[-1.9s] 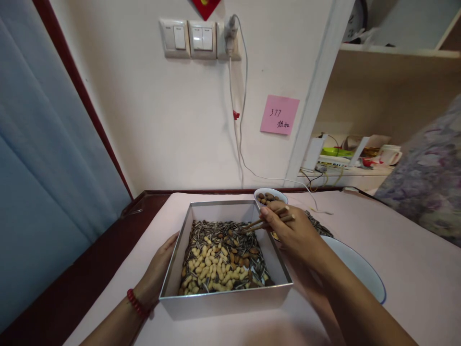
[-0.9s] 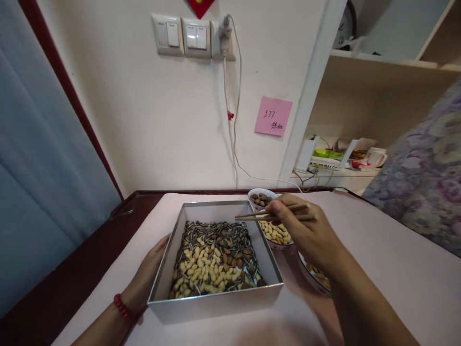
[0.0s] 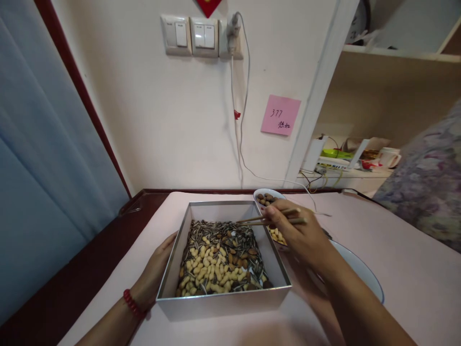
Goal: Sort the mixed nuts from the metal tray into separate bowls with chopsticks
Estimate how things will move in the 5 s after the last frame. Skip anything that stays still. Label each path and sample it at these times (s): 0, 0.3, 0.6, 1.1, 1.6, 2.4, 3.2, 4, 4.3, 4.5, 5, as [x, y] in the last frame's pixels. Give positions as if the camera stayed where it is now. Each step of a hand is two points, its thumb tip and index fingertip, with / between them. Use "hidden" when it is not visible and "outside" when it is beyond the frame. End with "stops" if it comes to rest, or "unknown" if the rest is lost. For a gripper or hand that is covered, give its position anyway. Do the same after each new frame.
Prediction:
pair of wooden chopsticks: [268, 220] [356, 198] [350, 196] [260, 228] [259, 226] [351, 197] [257, 225] [353, 197] [336, 217] [296, 236] [270, 237]
right hand: [268, 207]/[268, 223] [355, 181]/[341, 190] [353, 183]/[333, 190] [259, 217]/[263, 231] [257, 214]/[262, 229] [347, 182]/[335, 190] [253, 215]/[258, 229] [349, 184]/[341, 194] [325, 202]/[312, 212] [285, 225]/[296, 247] [260, 226]/[275, 244]

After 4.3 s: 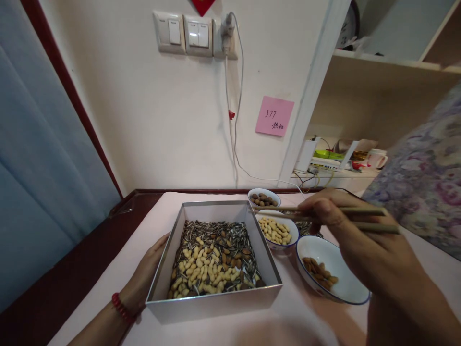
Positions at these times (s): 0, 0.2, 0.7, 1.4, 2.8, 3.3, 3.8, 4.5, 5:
pair of wooden chopsticks: [324, 216] [286, 236] [262, 237] [260, 237] [274, 231] [291, 231] [315, 230] [274, 246] hidden
right hand: [314, 202]/[302, 212] [276, 225]/[287, 247] [252, 226]/[267, 244] [253, 223]/[263, 240] [266, 217]/[276, 239] unknown

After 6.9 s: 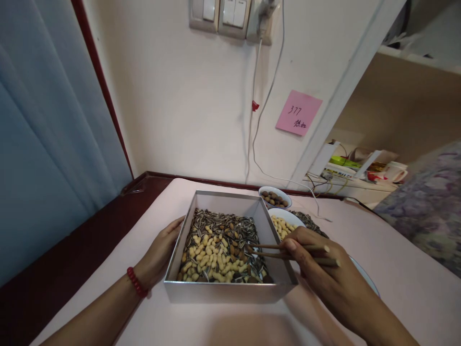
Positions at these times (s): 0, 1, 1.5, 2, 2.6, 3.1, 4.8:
pair of wooden chopsticks: [290, 252] [299, 253] [321, 266] [346, 280] [286, 256] [321, 274] hidden
brown almond: hidden hidden hidden hidden [234, 249] [250, 254] hidden
right hand: [286, 239]/[292, 263] [301, 240]/[296, 259] unknown

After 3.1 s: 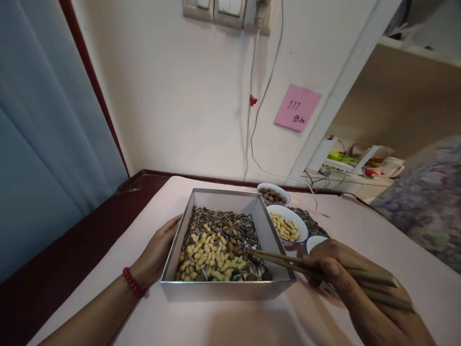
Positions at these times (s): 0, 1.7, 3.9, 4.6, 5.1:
pair of wooden chopsticks: [321, 271] hidden [333, 271] [284, 254] [313, 262]

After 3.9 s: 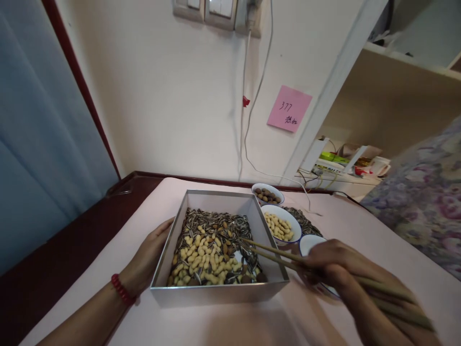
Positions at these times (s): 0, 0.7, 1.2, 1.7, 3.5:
pair of wooden chopsticks: [324, 271] [276, 256] [304, 262] [337, 270] [338, 266]
right hand: [325, 268]/[308, 260] [279, 246]/[276, 265] unknown

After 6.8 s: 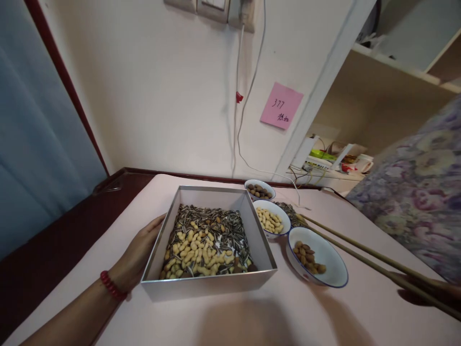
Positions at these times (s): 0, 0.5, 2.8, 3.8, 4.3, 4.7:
pair of wooden chopsticks: [298, 252] [333, 257] [310, 255] [247, 214] hidden hidden

